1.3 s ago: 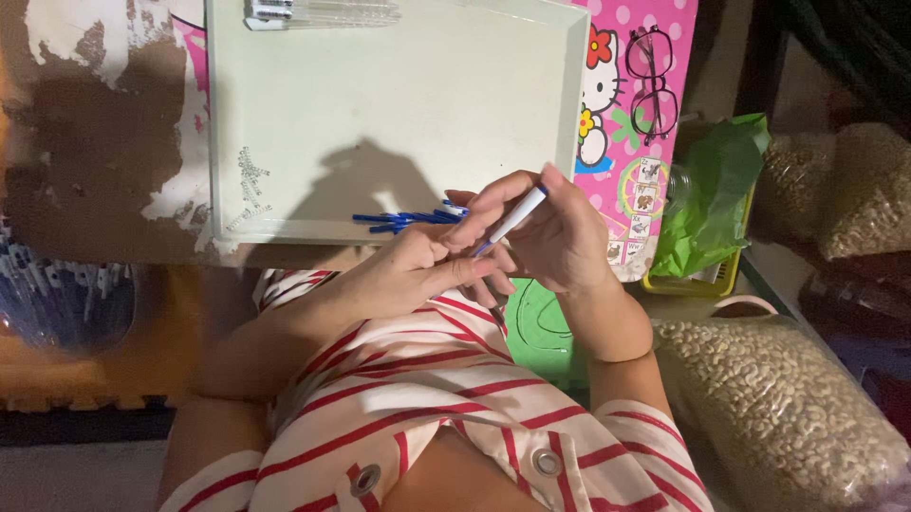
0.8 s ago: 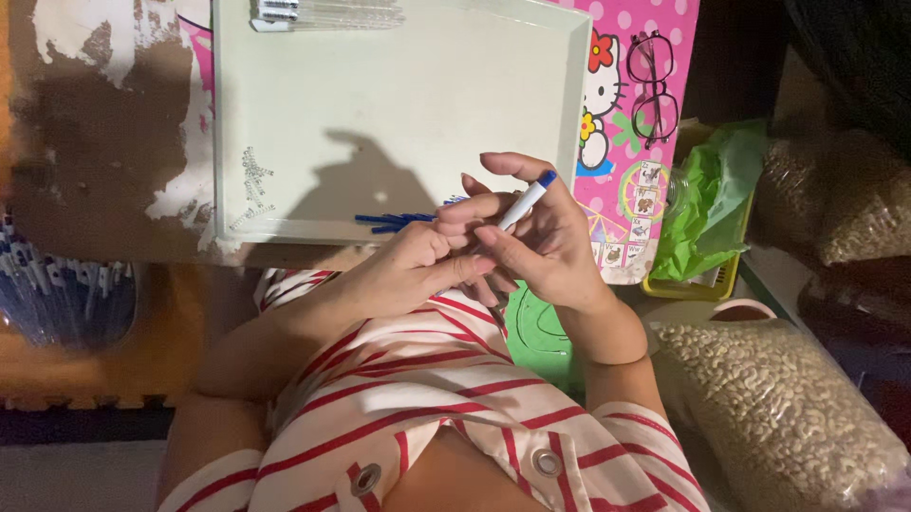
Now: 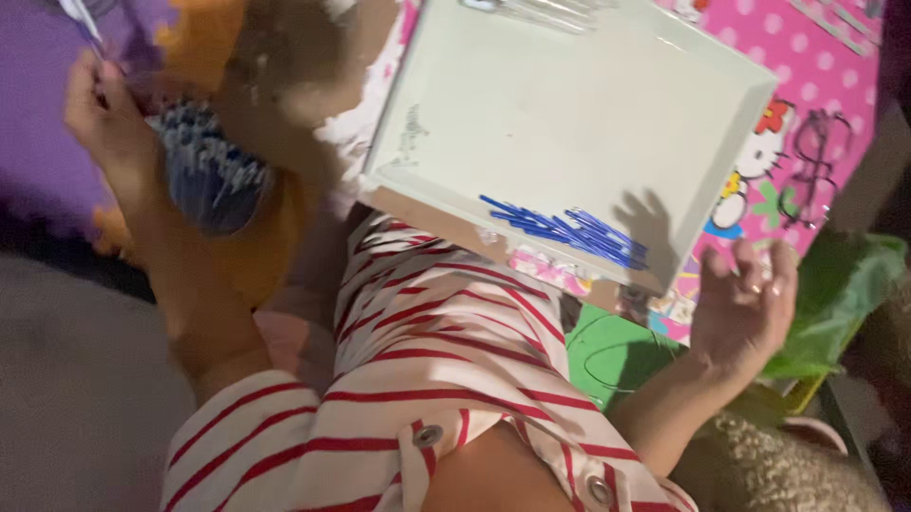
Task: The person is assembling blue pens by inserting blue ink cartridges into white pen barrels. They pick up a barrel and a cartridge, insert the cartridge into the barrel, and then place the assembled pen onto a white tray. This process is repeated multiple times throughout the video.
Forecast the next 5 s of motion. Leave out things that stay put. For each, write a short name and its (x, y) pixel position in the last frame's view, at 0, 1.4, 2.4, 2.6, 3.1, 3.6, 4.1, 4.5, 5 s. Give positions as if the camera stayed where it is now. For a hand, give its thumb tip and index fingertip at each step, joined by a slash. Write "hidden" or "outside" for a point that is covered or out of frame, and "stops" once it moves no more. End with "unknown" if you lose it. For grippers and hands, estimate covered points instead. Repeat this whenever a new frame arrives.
short blue pen plunger: hidden (488, 200) (589, 177) (590, 179) (596, 190) stops
thin blue ink cartridge: hidden hidden hidden hidden (577, 251) (636, 252) (638, 248) (652, 274) (642, 264)
small metal spring: hidden hidden hidden hidden hidden hidden hidden (549, 225) (582, 238)
left hand: (104, 64)/(121, 83) (403, 119)/(415, 104) (517, 201)/(511, 203) (518, 197)/(510, 203) (524, 244)/(529, 238) (426, 134)/(421, 127) (455, 109)/(452, 124) (544, 230)/(552, 211) (565, 240)/(576, 245)
right hand: (768, 283)/(774, 249) (503, 204)/(500, 196) (593, 194)/(592, 179) (601, 194)/(603, 182) (605, 260)/(598, 249) (673, 257)/(663, 253) (679, 254)/(664, 250) (711, 294)/(696, 279) (685, 281)/(669, 273)

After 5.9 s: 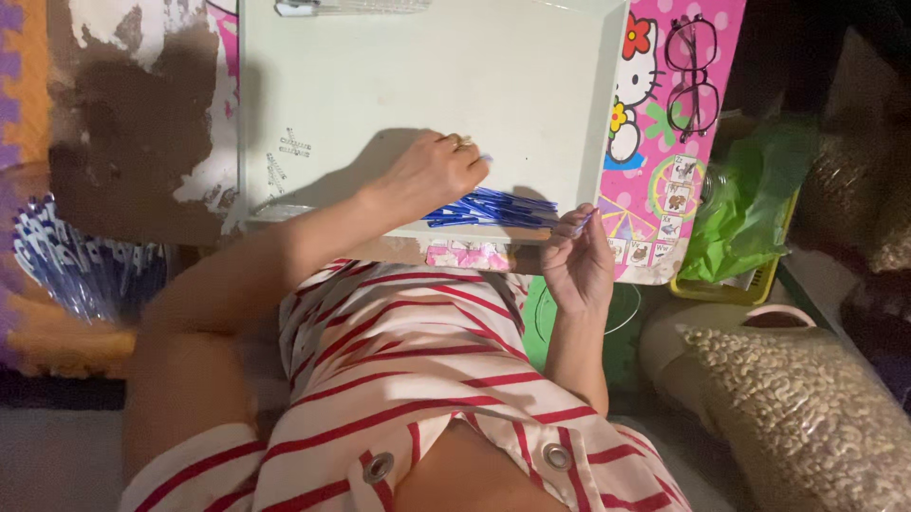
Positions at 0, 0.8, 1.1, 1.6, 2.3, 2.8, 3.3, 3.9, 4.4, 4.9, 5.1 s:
white and clear pen barrel: hidden hidden (418, 138) (479, 233) (475, 240) (466, 241) (357, 231) (431, 242) (398, 224) (458, 265) (457, 265)
short blue pen plunger: (483, 159) (456, 187) (456, 187) (456, 187) (456, 187) (456, 187) (468, 208) (481, 232) (474, 244) (554, 241) (550, 252)
thin blue ink cartridge: (576, 225) (564, 219) (559, 214) (571, 216) (569, 225) hidden hidden hidden hidden hidden hidden
left hand: (469, 163)/(469, 172) (365, 13)/(355, 11) (418, 203)/(438, 190) (418, 239)/(477, 217) (427, 255)/(468, 240) (437, 251)/(456, 228) (364, 236)/(360, 206) (458, 253)/(444, 221) (444, 230)/(440, 224) (464, 276)/(485, 262) (465, 278)/(478, 258)
right hand: (597, 217)/(588, 207) (585, 213)/(579, 206) (587, 207)/(577, 196) (607, 214)/(594, 206) (591, 221)/(588, 208) (471, 248)/(487, 207) (450, 208)/(443, 184) (484, 232)/(485, 221) (480, 261)/(483, 235) (598, 243)/(593, 228) (590, 251)/(586, 236)

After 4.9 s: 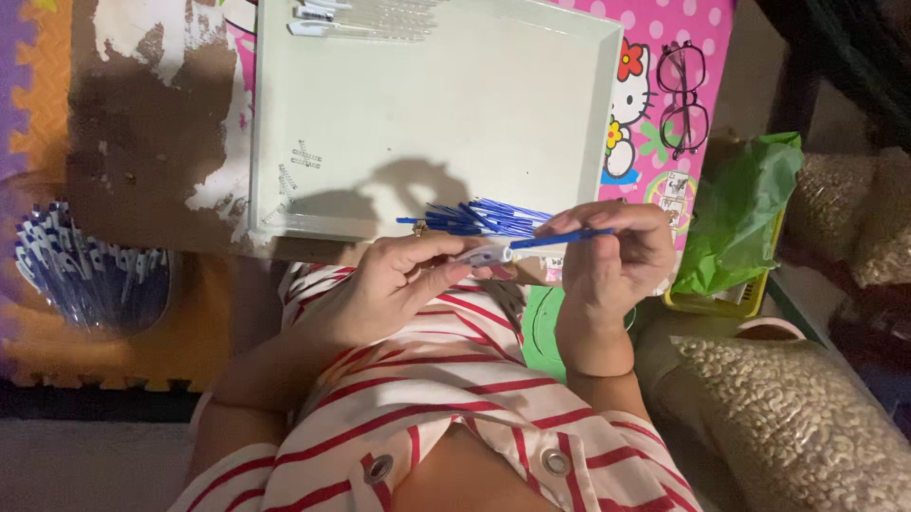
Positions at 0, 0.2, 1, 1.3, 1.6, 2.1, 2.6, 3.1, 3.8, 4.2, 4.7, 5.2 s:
white and clear pen barrel: (467, 260) (466, 261) (478, 257) (488, 260) (511, 278) (501, 276) (501, 281) (504, 287) (502, 290) (500, 286) (502, 258) (499, 236)
short blue pen plunger: (561, 238) (557, 248) (542, 237) (547, 237) (564, 225) (562, 227) (560, 229) (564, 229) (562, 231) (559, 227) (549, 209) (542, 212)
left hand: (473, 271)/(493, 258) (474, 274)/(486, 255) (483, 271)/(493, 247) (494, 272)/(499, 246) (511, 296)/(533, 277) (506, 288)/(525, 267) (507, 298)/(520, 274) (508, 308)/(522, 283) (508, 311)/(521, 286) (507, 307)/(520, 278) (505, 280)/(503, 244) (487, 254)/(482, 234)
right hand: (603, 240)/(597, 226) (594, 248)/(590, 234) (542, 236)/(550, 231) (536, 246)/(544, 238) (567, 231)/(558, 226) (565, 229)/(530, 237) (582, 225)/(565, 218) (580, 226)/(565, 225) (580, 230)/(564, 227) (571, 228)/(559, 223) (525, 274)/(526, 208) (562, 193)/(486, 244)

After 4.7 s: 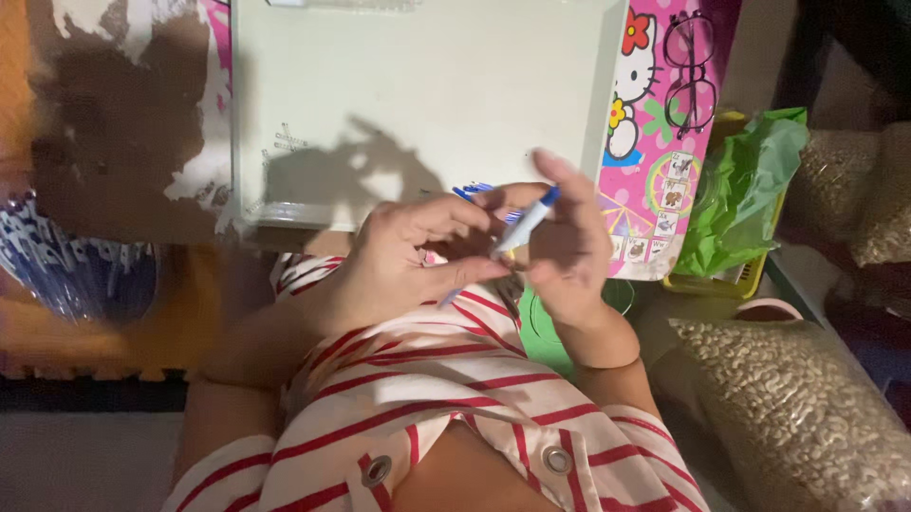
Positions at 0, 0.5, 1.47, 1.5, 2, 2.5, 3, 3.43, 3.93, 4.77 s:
white and clear pen barrel: (498, 249) (495, 224) (489, 224) (489, 223) (481, 227) (478, 224) (483, 223) (480, 226) (476, 223) hidden
short blue pen plunger: (549, 196) (539, 199) (526, 181) (524, 184) (527, 196) (526, 192) (525, 189) (533, 197) hidden hidden
left hand: (502, 272)/(500, 234) (483, 243)/(477, 222) (477, 242)/(472, 223) (473, 242)/(468, 225) (475, 237)/(466, 227) (474, 240)/(464, 220) (467, 236)/(459, 231) (472, 232)/(462, 216) (471, 233)/(466, 221) (133, 195)/(161, 171)
right hand: (523, 266)/(524, 194) (563, 178)/(482, 234) (471, 239)/(460, 188) (467, 234)/(459, 186) (548, 168)/(459, 219) (528, 169)/(460, 203) (465, 232)/(467, 174) (553, 173)/(459, 205) (538, 174)/(457, 211) (565, 212)/(555, 139)

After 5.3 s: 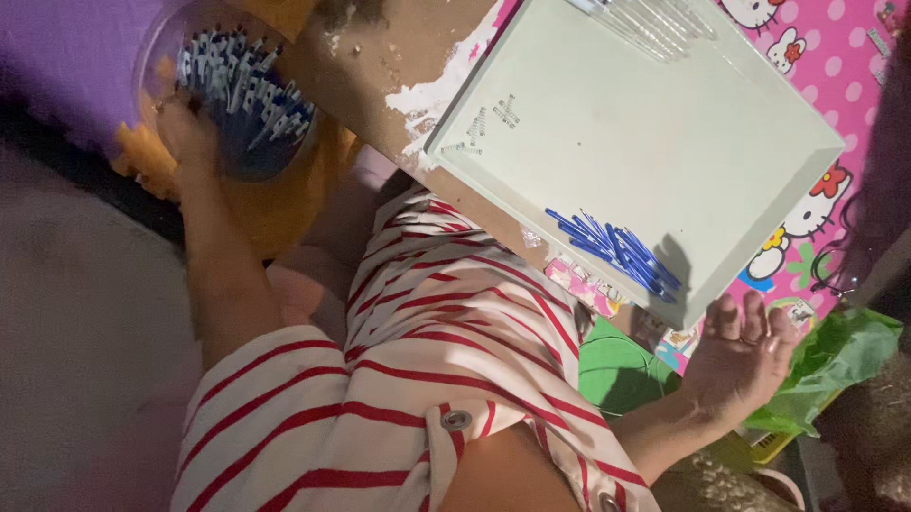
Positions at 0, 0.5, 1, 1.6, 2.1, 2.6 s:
thin blue ink cartridge: hidden hidden hidden (655, 220) (636, 241) (665, 281)
small metal spring: hidden hidden hidden (509, 127) (593, 219) (617, 255)
left hand: (204, 102)/(206, 93) (194, 83)/(176, 106) (414, 70)/(409, 42) (509, 124)/(503, 120) (578, 216)/(594, 210) (601, 251)/(617, 251)
right hand: (772, 339)/(775, 314) (719, 313)/(718, 297) (611, 233)/(606, 234) (661, 218)/(660, 217) (647, 268)/(644, 266) (653, 282)/(645, 278)

